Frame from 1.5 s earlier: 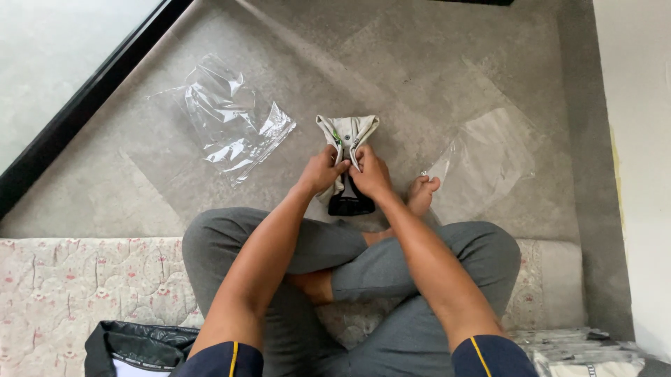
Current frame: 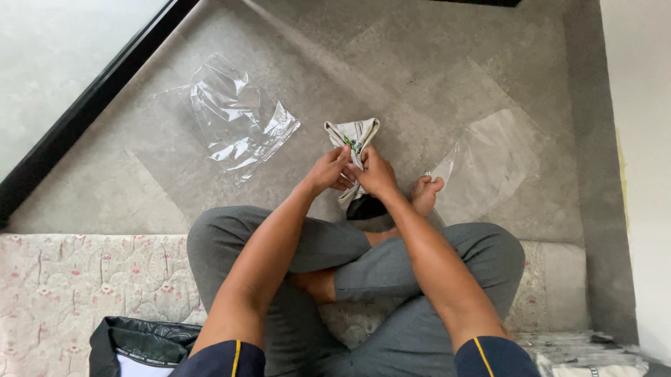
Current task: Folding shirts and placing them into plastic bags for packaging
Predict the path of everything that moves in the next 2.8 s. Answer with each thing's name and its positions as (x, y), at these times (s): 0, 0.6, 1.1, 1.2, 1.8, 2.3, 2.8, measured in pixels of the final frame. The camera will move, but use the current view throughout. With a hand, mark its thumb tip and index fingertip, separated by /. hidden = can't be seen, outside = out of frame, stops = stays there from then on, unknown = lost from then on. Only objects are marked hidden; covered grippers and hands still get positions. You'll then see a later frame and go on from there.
folded white and black shirt: (354, 159) (364, 166) (352, 167) (349, 168) (338, 164) (348, 153) (338, 163)
clear plastic bag: (240, 116) (239, 116) (277, 111) (278, 111) (283, 102) (270, 97) (277, 97)
left hand: (349, 145)/(352, 161) (274, 150)/(265, 140) (305, 156)/(302, 148) (309, 156)/(305, 147) (311, 133)/(309, 131) (291, 116)/(292, 119) (290, 117)/(304, 120)
right hand: (348, 167)/(361, 161) (364, 167)/(372, 162) (355, 175)/(362, 167) (355, 177)/(362, 169) (347, 177)/(352, 166) (352, 166)/(361, 157) (344, 178)/(351, 166)

